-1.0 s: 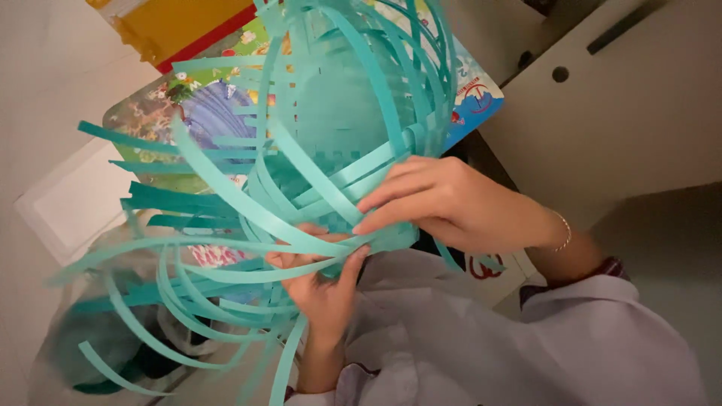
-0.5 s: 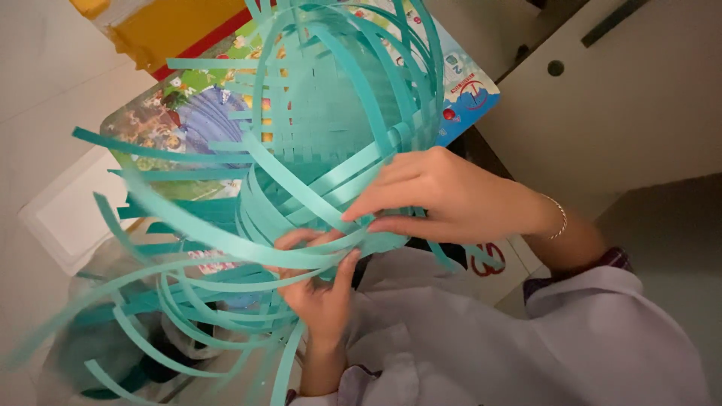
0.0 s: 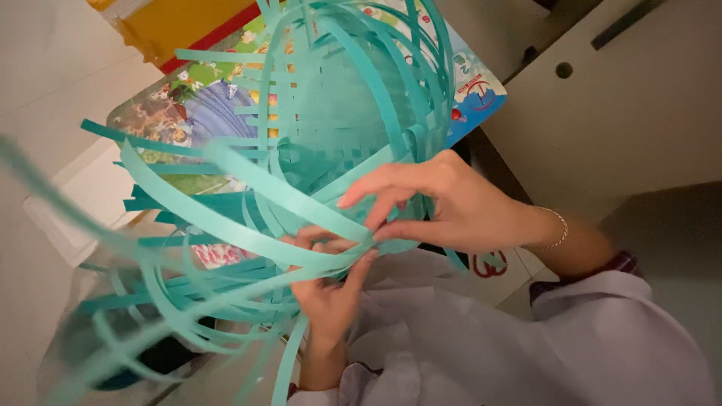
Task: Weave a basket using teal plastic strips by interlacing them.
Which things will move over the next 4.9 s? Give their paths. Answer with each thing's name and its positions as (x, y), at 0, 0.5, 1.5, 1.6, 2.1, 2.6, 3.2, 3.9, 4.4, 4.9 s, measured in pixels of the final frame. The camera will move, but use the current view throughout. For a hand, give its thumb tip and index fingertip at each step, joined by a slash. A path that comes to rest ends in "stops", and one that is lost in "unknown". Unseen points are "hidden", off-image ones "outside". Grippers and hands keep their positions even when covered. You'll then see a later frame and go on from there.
left hand: (371, 248)/(362, 246) (375, 247)/(371, 243) (368, 243)/(365, 241) (367, 240)/(365, 244) (359, 225)/(349, 247) (366, 224)/(339, 252) (384, 217)/(375, 231) (362, 235)/(379, 229) (353, 239)/(355, 229) (348, 246)/(352, 232)
right hand: (372, 235)/(345, 211) (373, 236)/(346, 206) (390, 253)/(375, 234) (386, 259)/(386, 248) (404, 240)/(405, 255) (395, 245)/(381, 246) (369, 229)/(389, 173) (417, 188)/(415, 196) (427, 169)/(414, 180) (397, 175)/(403, 167)

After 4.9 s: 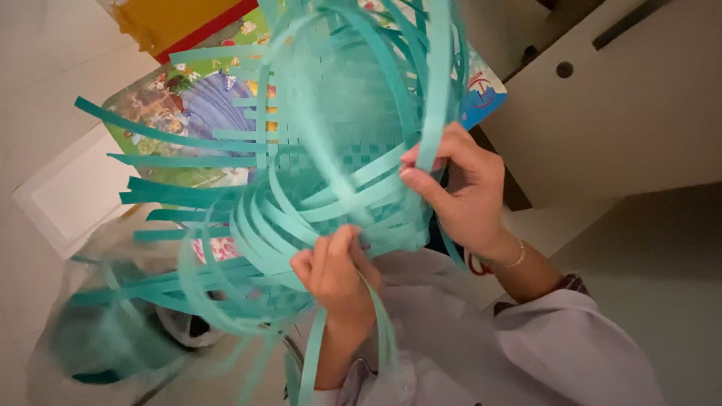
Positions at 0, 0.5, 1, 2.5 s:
partly woven teal plastic strip basket: (338, 152) (332, 155) (337, 155) (356, 147)
left hand: (350, 239)/(354, 224) (348, 245)/(359, 236) (359, 249)/(367, 256) (383, 232)/(362, 264)
right hand: (402, 167)/(407, 159) (399, 176)/(378, 160) (397, 231)/(388, 201) (438, 195)/(424, 191)

